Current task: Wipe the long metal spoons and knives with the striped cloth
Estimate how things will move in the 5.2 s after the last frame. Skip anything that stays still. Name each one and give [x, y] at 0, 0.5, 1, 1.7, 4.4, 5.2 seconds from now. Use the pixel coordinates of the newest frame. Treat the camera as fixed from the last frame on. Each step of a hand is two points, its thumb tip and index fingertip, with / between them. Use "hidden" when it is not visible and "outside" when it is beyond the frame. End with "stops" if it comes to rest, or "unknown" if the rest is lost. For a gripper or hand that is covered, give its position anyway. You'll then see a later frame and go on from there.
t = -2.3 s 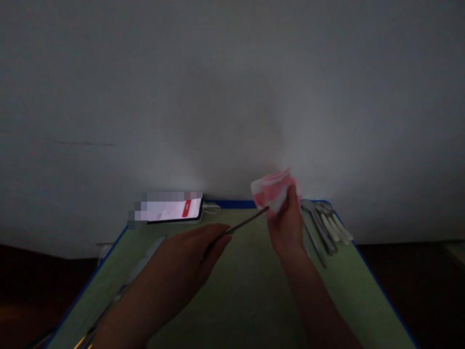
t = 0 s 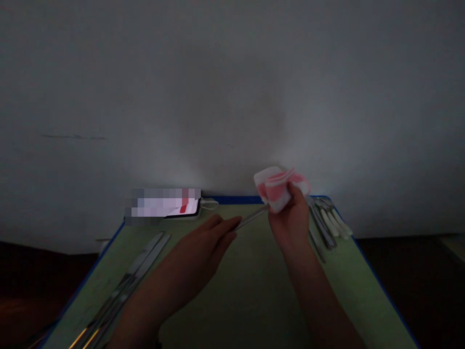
pink and white striped cloth: [280, 186] [255, 208] [297, 187] [281, 192] [276, 189] [229, 219]
metal table knife: [264, 208] [259, 213] [271, 217] [262, 219] [256, 222] [247, 211]
left hand: [234, 235]/[243, 221] [235, 244]/[247, 243] [239, 245]/[237, 255] [236, 256]/[234, 262] [214, 258]/[211, 265] [224, 254]/[233, 245]
right hand: [290, 183]/[285, 173] [266, 198]/[250, 200] [317, 176]/[300, 174] [294, 184]/[284, 191] [296, 182]/[272, 193] [241, 202]/[240, 224]

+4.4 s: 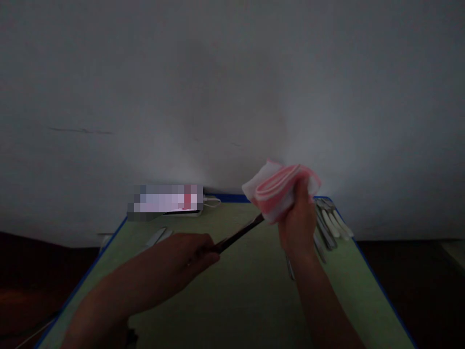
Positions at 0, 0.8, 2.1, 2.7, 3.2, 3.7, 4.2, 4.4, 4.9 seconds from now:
pink and white striped cloth: [280, 188] [233, 216] hidden [263, 196] [285, 190] [271, 194] [312, 185] [289, 185] [288, 181]
metal table knife: [259, 220] [250, 209] [260, 219] [254, 225] [266, 223] [271, 207] [279, 213] [280, 209] [268, 212]
left hand: [216, 254]/[213, 261] [227, 250]/[236, 242] [222, 264]/[220, 268] [222, 279]/[215, 284] [226, 270]/[221, 275] [230, 248]/[236, 238] [236, 241]/[227, 259] [247, 238]/[236, 260] [241, 244]/[234, 260]
right hand: [300, 181]/[275, 192] [245, 199]/[244, 221] unknown

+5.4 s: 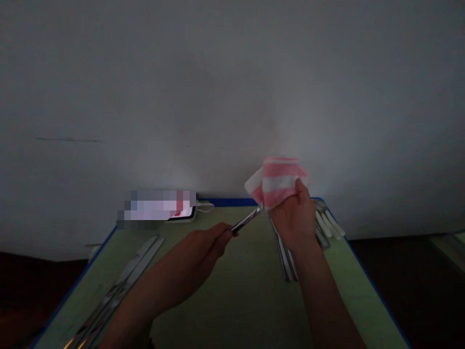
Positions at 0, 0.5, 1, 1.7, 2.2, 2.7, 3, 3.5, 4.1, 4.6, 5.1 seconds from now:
pink and white striped cloth: [278, 181] [277, 180] [272, 177] [273, 178] [243, 187] [250, 188] [247, 192] [250, 194] [284, 185] [246, 200] [274, 194]
metal table knife: [259, 208] [260, 203] [258, 205] [259, 206] [248, 209] [253, 211] [253, 212] [253, 212] [265, 217] [256, 214] [259, 222]
left hand: [230, 241]/[233, 246] [223, 239]/[226, 244] [223, 238]/[227, 244] [224, 239]/[228, 246] [232, 238]/[230, 250] [232, 240]/[231, 251] [234, 239]/[231, 253] [236, 240]/[233, 254] [228, 247]/[227, 261] [240, 246]/[232, 250] [243, 249]/[228, 274]
right hand: [296, 180]/[286, 174] [294, 180]/[288, 178] [285, 182]/[284, 177] [293, 180]/[287, 177] [261, 190]/[259, 188] [277, 182]/[258, 176] [268, 186]/[256, 182] [268, 187]/[257, 181] [304, 183]/[293, 176] [264, 196]/[245, 200] [298, 187]/[269, 192]

